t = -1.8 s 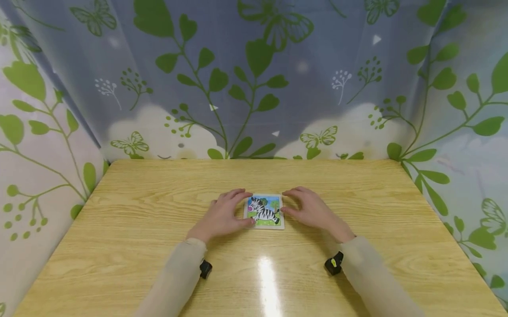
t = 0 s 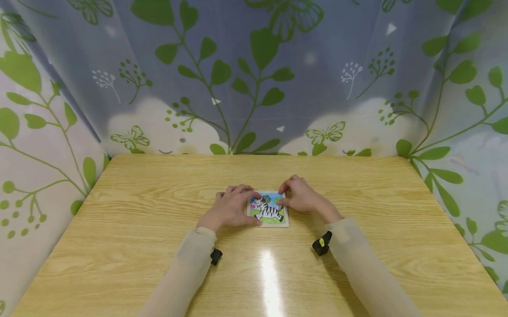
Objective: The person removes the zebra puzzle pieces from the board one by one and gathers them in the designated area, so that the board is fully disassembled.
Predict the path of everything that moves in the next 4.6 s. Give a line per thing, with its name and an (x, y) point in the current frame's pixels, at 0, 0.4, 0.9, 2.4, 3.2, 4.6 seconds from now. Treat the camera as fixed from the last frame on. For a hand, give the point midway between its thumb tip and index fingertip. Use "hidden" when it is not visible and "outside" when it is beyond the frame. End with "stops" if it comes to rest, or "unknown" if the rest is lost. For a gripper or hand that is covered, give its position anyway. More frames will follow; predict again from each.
blue and green corner puzzle piece: (279, 198) (279, 198) (279, 196) (318, 189) (342, 190) hidden
right hand: (278, 197) (279, 196) (279, 195) (319, 186) (341, 187) (312, 187)

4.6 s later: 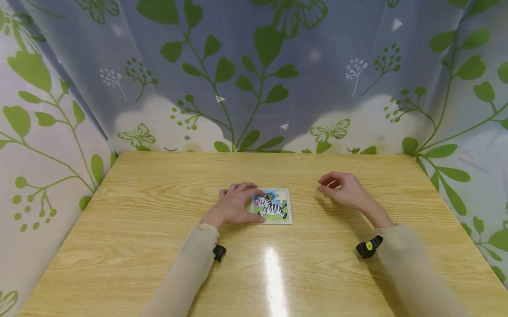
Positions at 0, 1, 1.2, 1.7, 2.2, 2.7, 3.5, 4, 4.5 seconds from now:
sky and tree edge puzzle piece: (271, 195) (271, 195) (271, 195) (271, 195) (271, 195) (270, 193) (296, 190) (319, 187) (331, 187)
right hand: (316, 185) (278, 194) (277, 194) (277, 194) (277, 193) (276, 192) (301, 187) (322, 185) (333, 184)

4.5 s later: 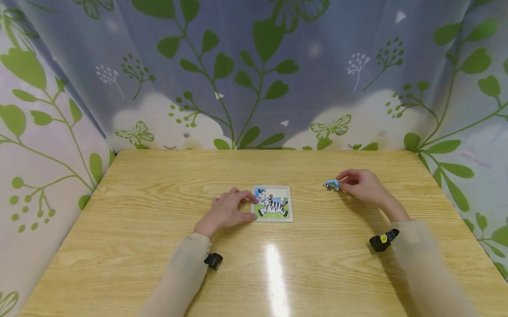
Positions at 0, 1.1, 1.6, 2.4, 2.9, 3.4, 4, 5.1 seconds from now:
left hand: (257, 208) (257, 207) (257, 208) (252, 191) (257, 193) stops
right hand: (334, 182) (338, 181) (338, 179) (305, 180) (274, 189) (265, 194) (265, 195) (271, 191)

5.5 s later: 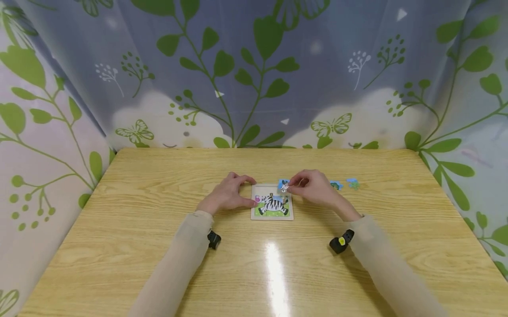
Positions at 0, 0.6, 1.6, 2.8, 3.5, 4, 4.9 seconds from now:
blue zebra head corner puzzle piece: (283, 186) (311, 180) (317, 187) stops
left hand: (257, 192) (257, 192) (257, 192) (270, 205) stops
right hand: (287, 187) (313, 182) (318, 187) (284, 200) stops

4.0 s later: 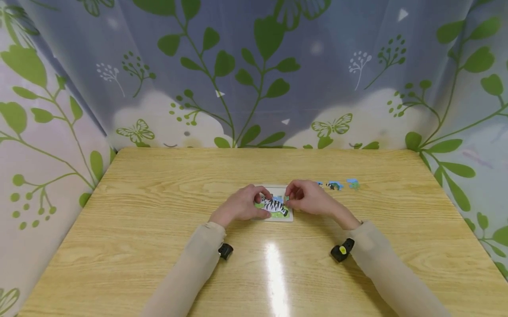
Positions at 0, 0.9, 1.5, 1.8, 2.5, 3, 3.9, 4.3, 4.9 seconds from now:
zebra rump edge puzzle piece: (284, 201) (284, 201) (285, 200) (288, 197) (313, 200) (317, 200) stops
right hand: (285, 198) (284, 197) (285, 197) (291, 192) (317, 196) (320, 196) (318, 194) (296, 192) (273, 197)

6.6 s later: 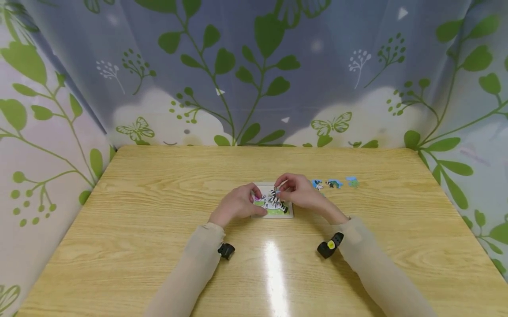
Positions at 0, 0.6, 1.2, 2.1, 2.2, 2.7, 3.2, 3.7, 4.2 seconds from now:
zebra stripes center puzzle piece: (276, 195) (306, 191) (331, 196) (336, 197) stops
left hand: (264, 204) (262, 204) (257, 193) stops
right hand: (275, 190) (303, 185) (328, 189) (333, 190) (333, 190) (324, 187) (292, 191) (271, 194) (265, 197)

